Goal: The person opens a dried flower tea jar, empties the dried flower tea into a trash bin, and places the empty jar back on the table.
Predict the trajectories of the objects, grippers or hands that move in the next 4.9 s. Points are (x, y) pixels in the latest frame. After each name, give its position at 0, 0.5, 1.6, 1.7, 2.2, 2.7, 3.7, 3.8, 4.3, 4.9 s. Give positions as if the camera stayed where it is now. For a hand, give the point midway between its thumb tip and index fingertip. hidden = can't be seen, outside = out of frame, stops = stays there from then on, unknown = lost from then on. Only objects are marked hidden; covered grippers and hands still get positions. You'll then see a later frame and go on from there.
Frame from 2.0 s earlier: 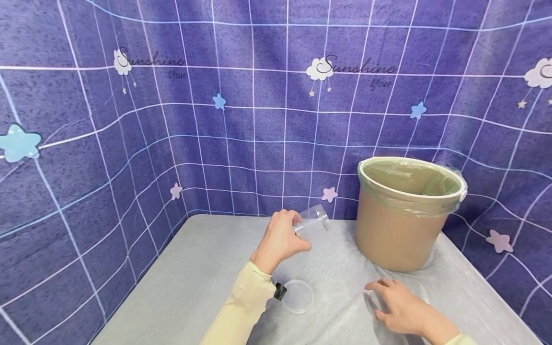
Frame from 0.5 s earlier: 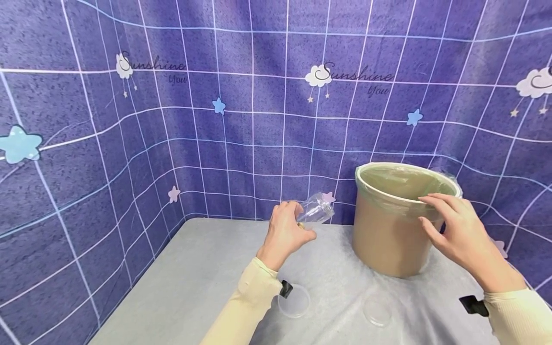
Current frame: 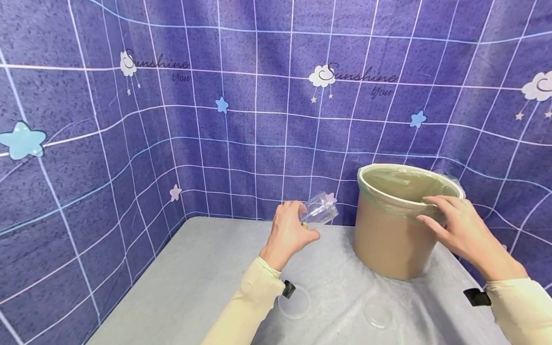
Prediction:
clear plastic tea jar: (319, 210) (321, 211) (336, 201) (338, 199) (350, 190) (363, 182) (388, 162) (390, 161) (394, 161) (395, 157)
dried flower tea: (305, 225) (308, 226) (322, 213) (323, 211) hidden hidden hidden hidden hidden hidden
left hand: (304, 225) (307, 224) (320, 213) (321, 211) (333, 201) (345, 194) (369, 176) (370, 174) (375, 174) (376, 168)

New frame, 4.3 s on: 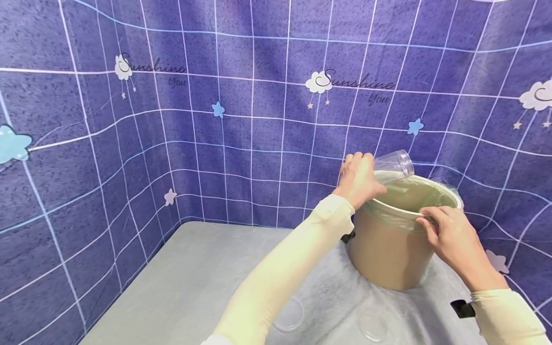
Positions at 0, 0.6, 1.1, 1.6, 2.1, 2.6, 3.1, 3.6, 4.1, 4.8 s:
dried flower tea: hidden hidden hidden hidden (381, 170) (384, 173) (390, 177) (385, 177) (383, 179) hidden
left hand: (372, 181) (373, 175) (373, 167) (372, 160) (371, 156) (372, 157) (374, 157) (375, 156) (376, 157) (387, 159)

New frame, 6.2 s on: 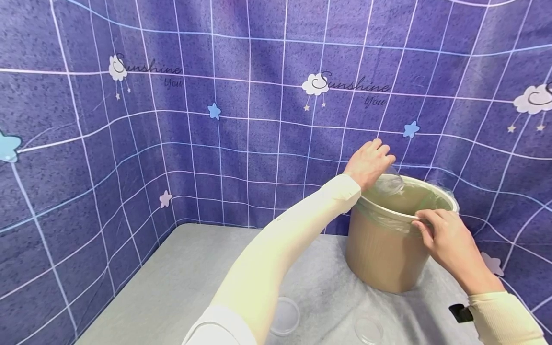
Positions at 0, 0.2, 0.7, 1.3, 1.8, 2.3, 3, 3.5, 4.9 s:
clear plastic tea jar: (387, 176) (388, 176) (387, 169) (380, 164) (380, 165) (376, 167) (372, 175) (369, 190) (354, 228)
left hand: (381, 162) (378, 161) (368, 160) (357, 164) (357, 172) (357, 177) (355, 188) (354, 202) (344, 237)

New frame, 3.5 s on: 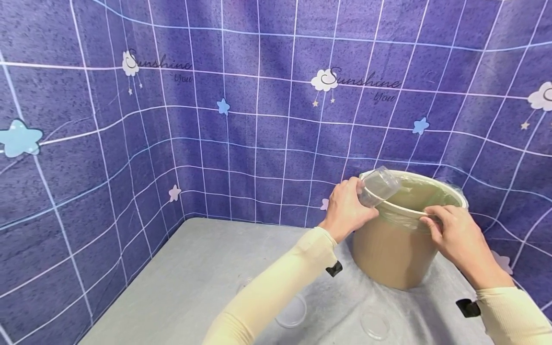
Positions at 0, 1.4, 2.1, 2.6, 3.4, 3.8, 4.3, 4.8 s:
clear plastic tea jar: (378, 187) (362, 224) (353, 245) (352, 260) (349, 278) (348, 288) (347, 292) (347, 294)
left hand: (362, 199) (352, 233) (345, 256) (345, 272) (346, 288) (346, 296) (347, 302) (346, 305)

